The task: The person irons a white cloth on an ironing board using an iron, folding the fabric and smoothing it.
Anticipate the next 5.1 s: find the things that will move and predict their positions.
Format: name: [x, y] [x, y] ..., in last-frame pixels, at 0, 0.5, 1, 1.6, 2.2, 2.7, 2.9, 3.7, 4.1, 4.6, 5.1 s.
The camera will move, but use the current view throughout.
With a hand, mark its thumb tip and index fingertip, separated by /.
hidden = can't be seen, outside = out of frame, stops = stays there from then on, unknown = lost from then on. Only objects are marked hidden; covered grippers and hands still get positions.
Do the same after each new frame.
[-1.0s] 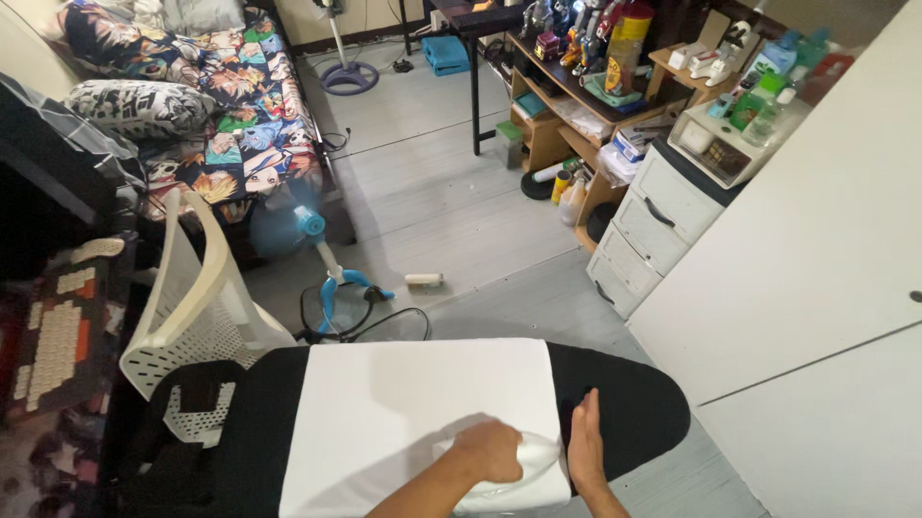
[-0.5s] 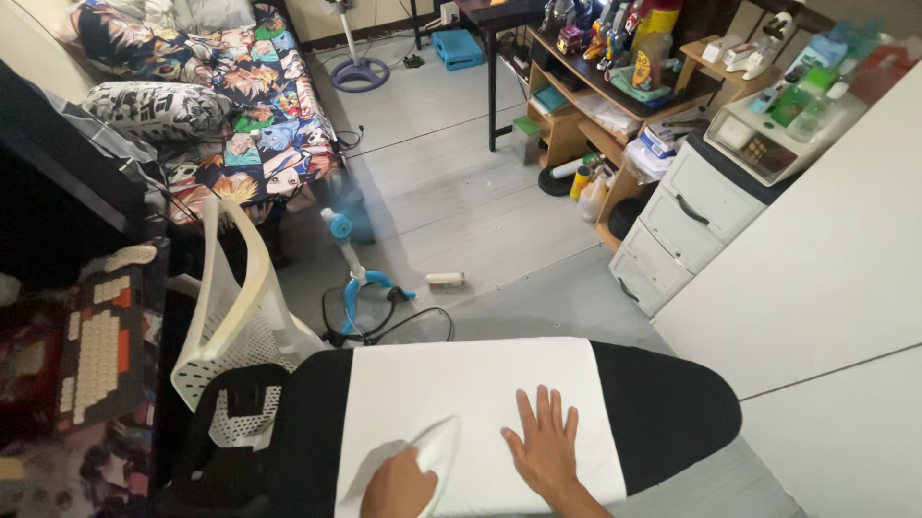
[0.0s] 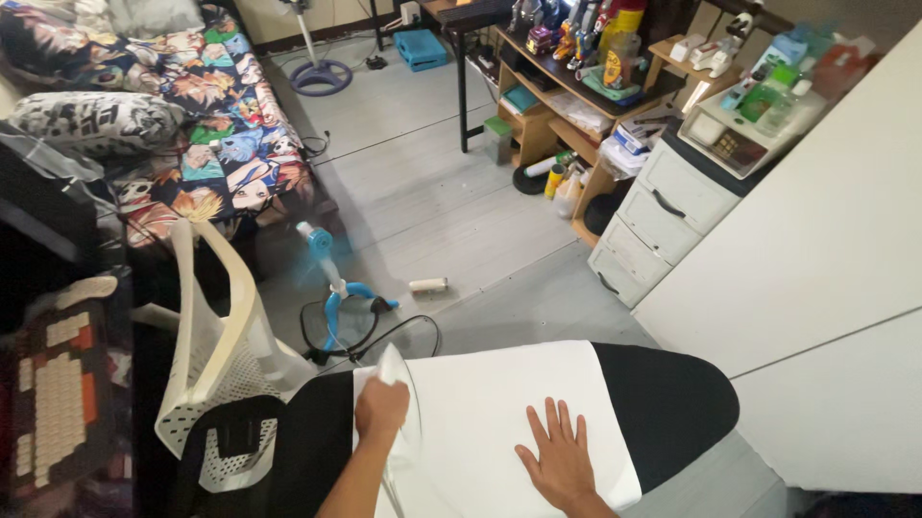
white clothes iron: [390, 404] [407, 451] [408, 396] [508, 485] [580, 379] [591, 417] [582, 457] [364, 432] [367, 404] [281, 459] [217, 442]
left hand: [398, 381]/[385, 387] [413, 455]/[393, 449] [414, 382]/[402, 383] [519, 476]/[502, 465] [595, 363]/[575, 360] [609, 418]/[600, 405] [595, 470]/[590, 453] [373, 422]/[358, 421] [374, 391]/[365, 388] [283, 466]/[269, 447] [221, 445]/[180, 435]
right hand: [519, 448]/[532, 413] [518, 446]/[531, 410] [519, 448]/[532, 411] [577, 446]/[586, 409] [612, 430]/[626, 401] [627, 421]/[630, 396] [633, 418]/[633, 395] [492, 453]/[503, 410] [493, 459]/[505, 418] [417, 461]/[416, 424] [549, 410]/[562, 380]

